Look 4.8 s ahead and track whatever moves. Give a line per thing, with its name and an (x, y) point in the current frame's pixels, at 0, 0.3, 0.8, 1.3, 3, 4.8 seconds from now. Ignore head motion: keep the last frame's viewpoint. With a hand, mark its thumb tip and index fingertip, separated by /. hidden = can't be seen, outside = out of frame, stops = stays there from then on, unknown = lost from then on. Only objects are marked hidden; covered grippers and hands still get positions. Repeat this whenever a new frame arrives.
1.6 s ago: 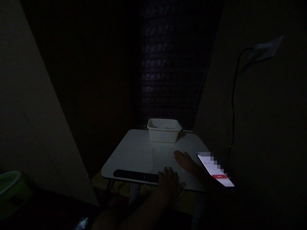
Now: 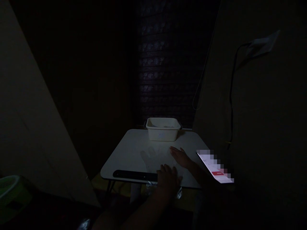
clear plastic glove: (161, 160) (159, 159) (160, 161) (161, 161) (165, 161) (167, 161)
left hand: (180, 177)/(174, 167) (180, 176)/(172, 166) (185, 185)/(178, 172) (158, 187)/(165, 171) unknown
right hand: (171, 154)/(168, 150) (178, 166)/(174, 157) (178, 163)/(175, 155) (185, 172)/(180, 161) (184, 159)/(183, 158) unknown

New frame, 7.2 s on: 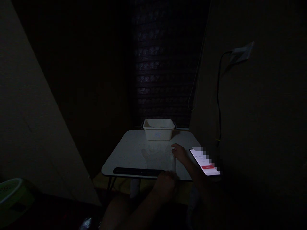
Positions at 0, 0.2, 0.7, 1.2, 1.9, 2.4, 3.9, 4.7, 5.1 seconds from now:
left hand: (177, 186)/(175, 183) (177, 186)/(175, 184) (177, 186)/(175, 185) (178, 189)/(174, 187) (176, 184)/(171, 184) (164, 166)/(165, 158) (165, 166)/(167, 163) (164, 166)/(166, 163) (162, 165)/(163, 163)
right hand: (174, 150)/(171, 147) (172, 150)/(169, 147) (167, 151)/(164, 147) (165, 152)/(162, 149) (171, 153)/(167, 153) (172, 160)/(171, 154) (172, 161)/(172, 155) (171, 171)/(169, 158) (167, 163)/(167, 155)

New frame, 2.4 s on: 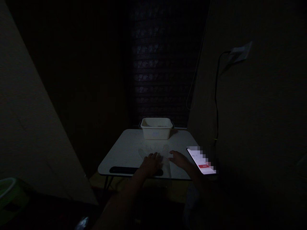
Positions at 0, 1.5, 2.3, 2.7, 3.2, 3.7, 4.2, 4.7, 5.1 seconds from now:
clear plastic glove: (158, 160) (157, 160) (156, 160) (155, 160) (154, 160) (153, 161) (151, 161) stops
left hand: (161, 165)/(162, 157) (162, 166)/(164, 162) (162, 165)/(163, 162) (160, 164)/(161, 162) (159, 164)/(159, 161) (157, 162)/(157, 160) (155, 162)/(154, 159) stops
right hand: (169, 160)/(169, 153) (169, 160)/(170, 155) (168, 170)/(167, 157) (165, 162)/(165, 154) (166, 168)/(164, 156) (164, 164)/(163, 155) (166, 171)/(163, 157) (164, 167)/(163, 157) (166, 173)/(163, 157)

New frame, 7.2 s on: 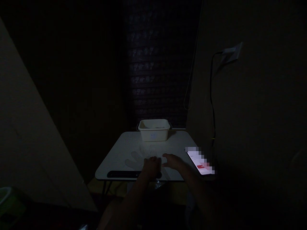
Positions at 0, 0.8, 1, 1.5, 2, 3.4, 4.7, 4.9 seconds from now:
left hand: (159, 165)/(161, 161) (161, 165)/(161, 162) (163, 166)/(161, 161) (166, 169)/(161, 160) (166, 168)/(161, 160) (160, 161)/(159, 156) stops
right hand: (163, 167)/(162, 156) (166, 173)/(163, 158) (168, 176)/(165, 160) (168, 175)/(165, 160) (169, 179)/(165, 159) (167, 169)/(167, 156) (174, 177)/(169, 157) (174, 177)/(169, 157)

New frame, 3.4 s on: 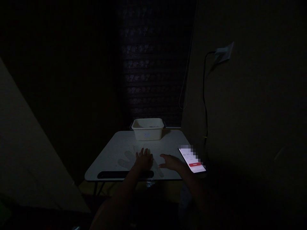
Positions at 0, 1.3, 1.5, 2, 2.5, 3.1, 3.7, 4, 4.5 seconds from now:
left hand: (153, 160)/(152, 155) (151, 160)/(151, 155) (150, 160)/(150, 155) (149, 160)/(148, 154) (148, 160)/(147, 155) (149, 160)/(147, 157) (148, 160)/(144, 158) (149, 160)/(147, 157) (150, 163)/(148, 159)
right hand: (159, 167)/(160, 155) (165, 176)/(162, 156) (166, 175)/(162, 156) (162, 170)/(163, 156) (165, 171)/(165, 156) (165, 167)/(166, 155) (167, 161)/(168, 155) (166, 159)/(169, 156) (166, 162)/(169, 157)

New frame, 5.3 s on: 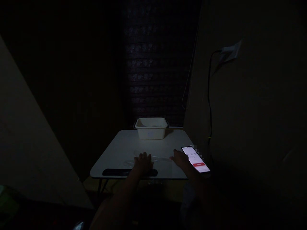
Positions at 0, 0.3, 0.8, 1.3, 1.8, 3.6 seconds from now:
left hand: (153, 163)/(151, 156) (154, 163)/(152, 156) (154, 165)/(151, 156) (152, 162)/(148, 155) (154, 163)/(150, 156) (132, 162)/(133, 155)
right hand: (170, 158)/(173, 154) (170, 155)/(174, 152) (169, 158)/(173, 151) (172, 155)/(175, 149) (170, 155)/(174, 148) (167, 154)/(171, 148)

